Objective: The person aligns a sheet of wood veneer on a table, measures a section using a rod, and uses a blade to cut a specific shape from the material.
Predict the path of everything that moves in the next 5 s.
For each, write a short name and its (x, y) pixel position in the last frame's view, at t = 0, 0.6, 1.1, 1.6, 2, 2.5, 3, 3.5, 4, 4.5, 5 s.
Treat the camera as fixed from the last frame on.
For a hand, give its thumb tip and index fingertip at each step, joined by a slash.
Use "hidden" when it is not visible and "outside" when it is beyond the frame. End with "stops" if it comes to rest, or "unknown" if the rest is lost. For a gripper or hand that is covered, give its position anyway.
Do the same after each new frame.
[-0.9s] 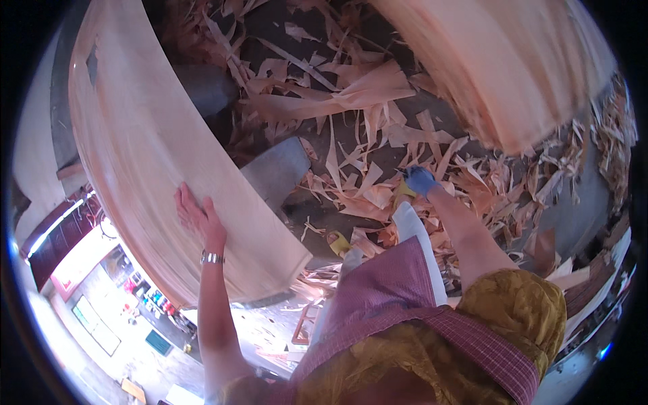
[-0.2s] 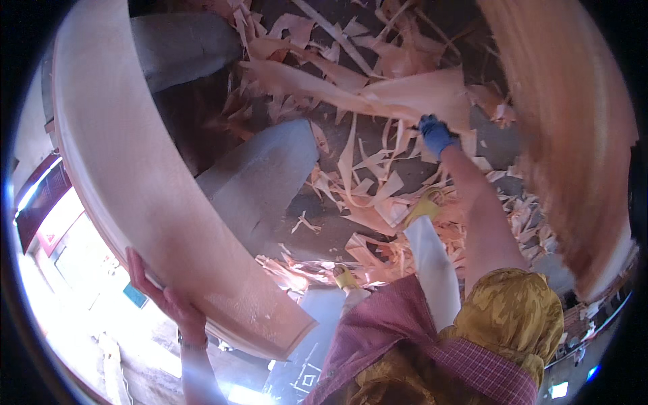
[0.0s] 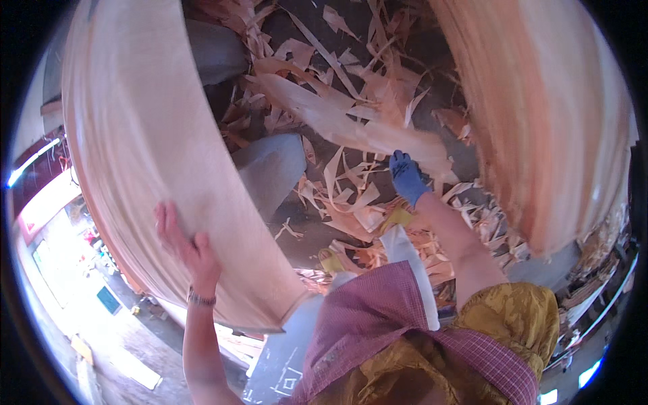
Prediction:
long irregular wood veneer piece: (359, 132) outside outside hidden hidden hidden hidden hidden hidden hidden hidden
dark utility knife: (396, 162) hidden outside hidden hidden hidden hidden hidden hidden hidden hidden
left hand: (204, 228)/(171, 203) (218, 222)/(179, 198) outside unknown

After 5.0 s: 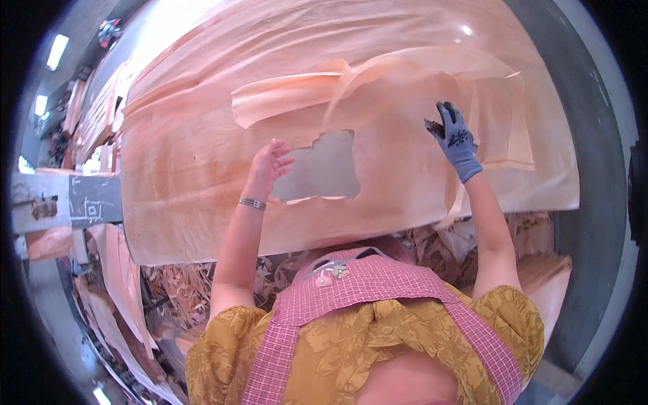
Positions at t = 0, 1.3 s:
long irregular wood veneer piece: (380, 81) (335, 117)
dark utility knife: (441, 132) (478, 131)
left hand: (273, 139)/(284, 143) (279, 160)/(280, 153)
right hand: (433, 124)/(442, 102) (472, 126)/(467, 111)

